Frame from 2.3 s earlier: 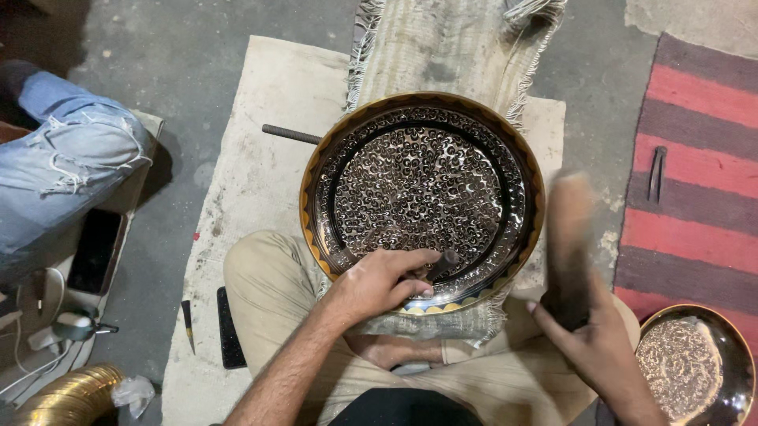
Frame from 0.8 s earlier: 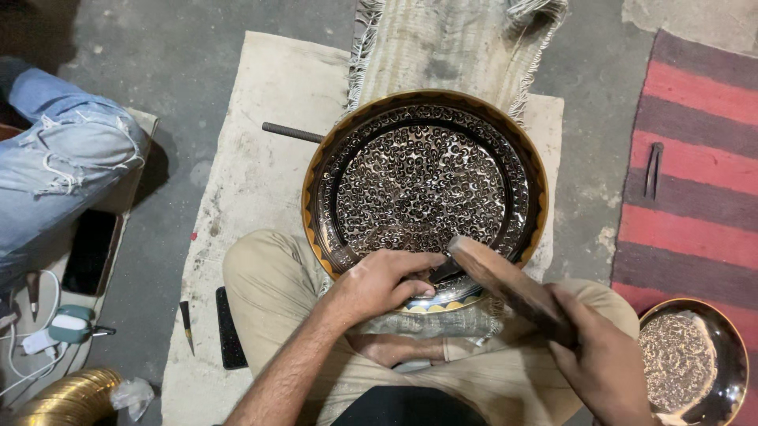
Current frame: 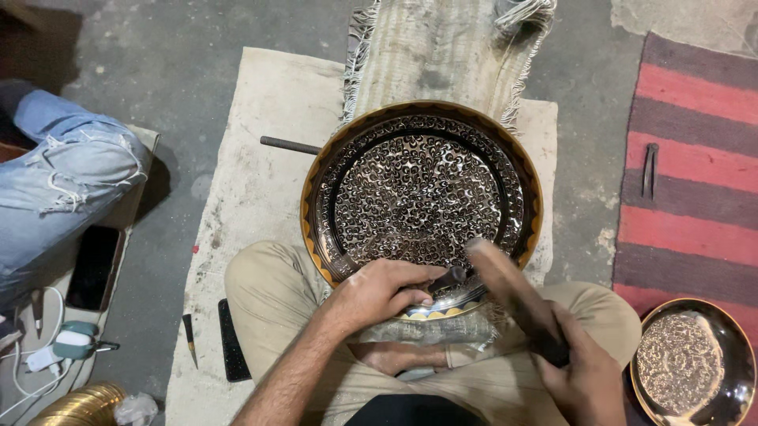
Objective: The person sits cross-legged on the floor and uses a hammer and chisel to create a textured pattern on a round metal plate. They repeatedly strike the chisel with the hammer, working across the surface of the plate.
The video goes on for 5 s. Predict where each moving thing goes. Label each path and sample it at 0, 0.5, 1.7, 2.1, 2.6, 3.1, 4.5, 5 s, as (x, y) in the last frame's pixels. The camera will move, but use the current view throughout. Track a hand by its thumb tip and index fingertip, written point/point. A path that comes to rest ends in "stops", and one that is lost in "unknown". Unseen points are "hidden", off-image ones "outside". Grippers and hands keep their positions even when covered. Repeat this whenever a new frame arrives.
wooden mallet stick: (519, 301) (538, 303) (512, 313) (541, 223) (574, 285) (630, 232) (503, 290) (556, 288)
small metal chisel: (445, 279) (447, 280) (441, 285) (407, 249) (441, 274) (439, 267) (441, 276) (443, 280)
left hand: (431, 300)/(444, 269) (433, 300)/(445, 270) (426, 303)/(442, 276) (410, 278)/(409, 240) (426, 298)/(438, 265) (428, 297)/(434, 264) (428, 299)/(440, 265) (425, 301)/(440, 269)
right hand: (526, 346)/(548, 306) (527, 347)/(553, 312) (545, 357)/(565, 311) (505, 273)/(537, 239) (548, 324)/(554, 294) (548, 295)/(571, 261) (530, 331)/(546, 293) (525, 336)/(544, 293)

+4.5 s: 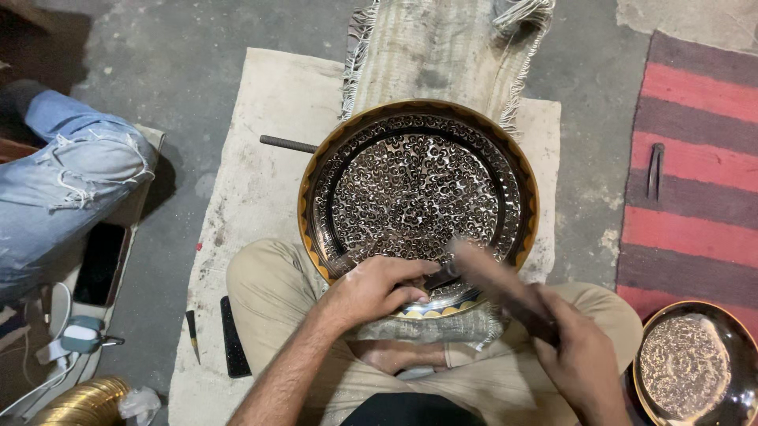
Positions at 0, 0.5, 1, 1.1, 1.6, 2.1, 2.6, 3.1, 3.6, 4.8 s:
wooden mallet stick: (505, 290) (557, 289) (502, 299) (563, 297) (527, 296) (568, 243) (528, 251) (576, 246) (535, 253) (508, 274)
small metal chisel: (441, 276) (442, 279) (436, 278) (442, 279) (421, 260) (426, 263) (426, 265) (427, 263) (428, 263) (433, 265)
left hand: (427, 298)/(440, 265) (425, 300)/(440, 268) (424, 300)/(438, 272) (424, 298)/(440, 269) (414, 290)/(416, 254) (419, 289)/(425, 254) (416, 291)/(423, 256) (420, 290)/(425, 254) (420, 289)/(427, 254) (418, 292)/(429, 259)
right hand: (530, 332)/(548, 294) (525, 337)/(545, 294) (530, 337)/(550, 300) (530, 342)/(553, 298) (528, 350)/(555, 303) (518, 307)/(543, 271) (519, 320)/(541, 271) (528, 309)/(556, 278) (514, 320)/(526, 276) (525, 326)/(538, 279)

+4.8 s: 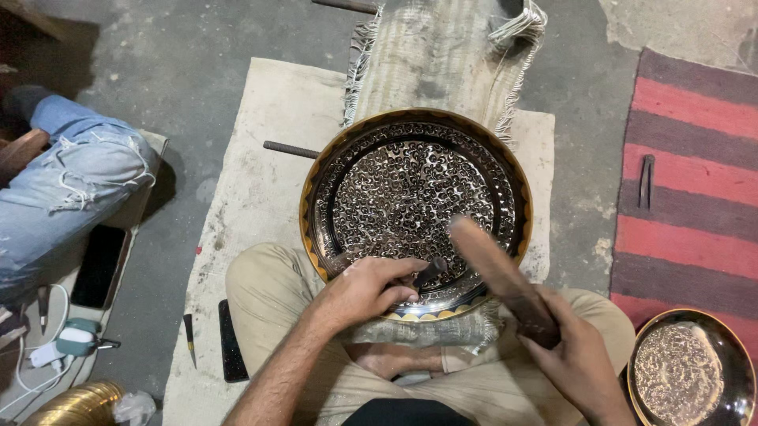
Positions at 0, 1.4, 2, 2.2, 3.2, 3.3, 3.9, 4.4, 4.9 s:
wooden mallet stick: (503, 280) (557, 303) (542, 216) (550, 241) (529, 267) (499, 282) (522, 288) (499, 296) (517, 284)
small metal chisel: (430, 271) (433, 275) (409, 257) (422, 267) (434, 269) (436, 271) (439, 275) (437, 279) (412, 257)
left hand: (415, 297)/(426, 265) (418, 297)/(429, 269) (407, 287)/(408, 251) (419, 295)/(422, 255) (426, 295)/(433, 262) (424, 296)/(434, 263) (427, 300)/(437, 267) (422, 300)/(436, 268) (409, 283)/(414, 253)
right hand: (520, 333)/(534, 285) (510, 352)/(532, 306) (504, 276)/(530, 250) (519, 298)/(543, 274) (515, 323)/(524, 298) (519, 325)/(529, 295) (519, 336)/(531, 309) (516, 344)/(529, 310) (523, 325)/(534, 297)

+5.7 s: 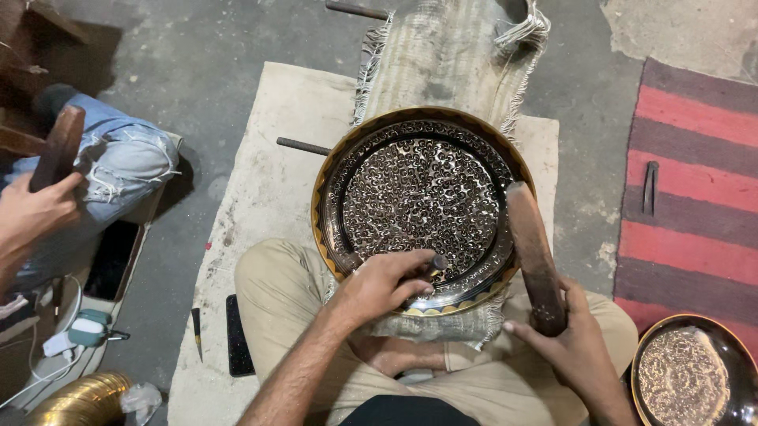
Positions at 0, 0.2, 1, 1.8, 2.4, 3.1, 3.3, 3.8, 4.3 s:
wooden mallet stick: (535, 258) (515, 258) (484, 269) (535, 275) (498, 290) (540, 266) (504, 269) (492, 269) (523, 273)
left hand: (432, 289)/(435, 252) (436, 289)/(441, 253) (432, 288)/(432, 268) (435, 286)/(443, 254) (433, 291)/(437, 270) (431, 289)/(437, 254) stops
right hand: (513, 324)/(548, 280) (530, 312)/(554, 272) (530, 304)/(542, 254) (547, 333)/(552, 277) (544, 336)/(554, 285) (525, 317)/(546, 288) (527, 316)/(541, 267) (523, 315)/(532, 270) (534, 328)/(544, 277)

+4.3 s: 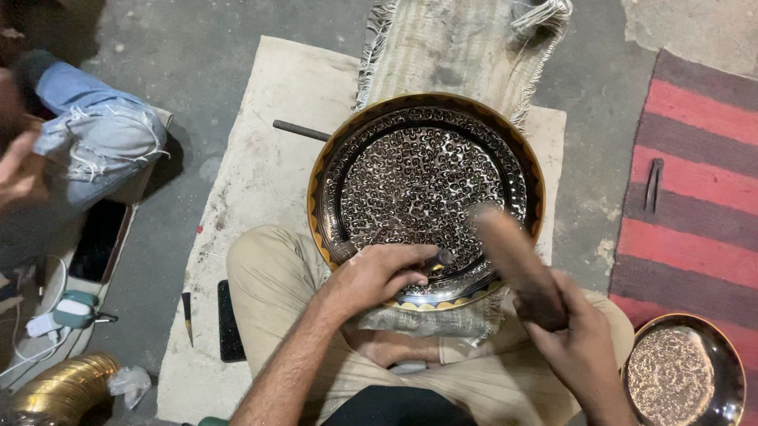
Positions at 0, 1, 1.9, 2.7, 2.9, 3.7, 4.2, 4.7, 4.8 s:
wooden mallet stick: (520, 267) (496, 295) (544, 275) (475, 272) (526, 261) (505, 289) (511, 299) (483, 281) (543, 265)
small metal chisel: (437, 260) (433, 269) (431, 263) (425, 263) (434, 262) (435, 267) (428, 263) (419, 259) (428, 260)
right hand: (528, 322)/(541, 273) (526, 340)/(547, 296) (524, 327)/(550, 288) (513, 322)/(531, 270) (514, 309)/(539, 279) (514, 337)/(537, 297) (534, 351)/(548, 303) (511, 330)/(530, 282) (514, 324)/(533, 275)

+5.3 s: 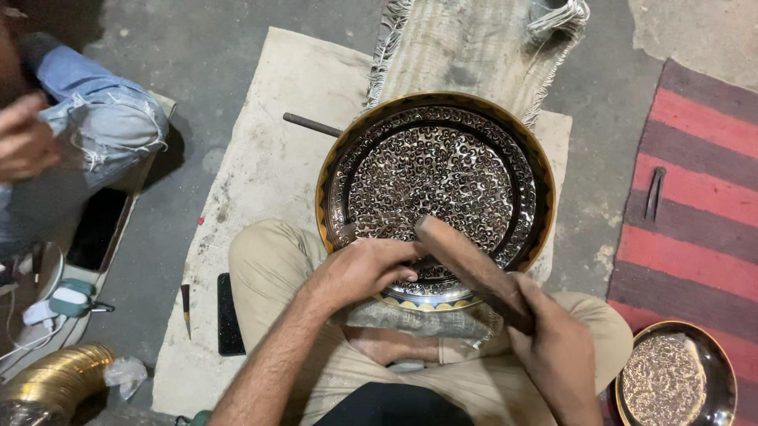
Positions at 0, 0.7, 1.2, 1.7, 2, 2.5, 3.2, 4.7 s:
wooden mallet stick: (476, 272) (562, 283) (491, 283) (572, 233) (390, 307) (457, 302) (598, 234) (504, 247)
small metal chisel: (420, 256) (430, 260) (428, 259) (401, 242) (343, 221) (399, 235) (443, 256) (445, 258)
left hand: (419, 278)/(430, 250) (416, 281)/(430, 249) (414, 280)/(427, 249) (403, 268)/(401, 228) (350, 247)/(353, 210) (401, 266)/(401, 223) (440, 282)/(443, 243) (440, 284)/(436, 249)
right hand: (508, 325)/(532, 274) (518, 332)/(547, 294) (516, 338)/(531, 294) (518, 285)/(545, 266) (407, 365)/(418, 311) (437, 361)/(452, 316) (543, 297)/(571, 275) (539, 291)/(544, 238)

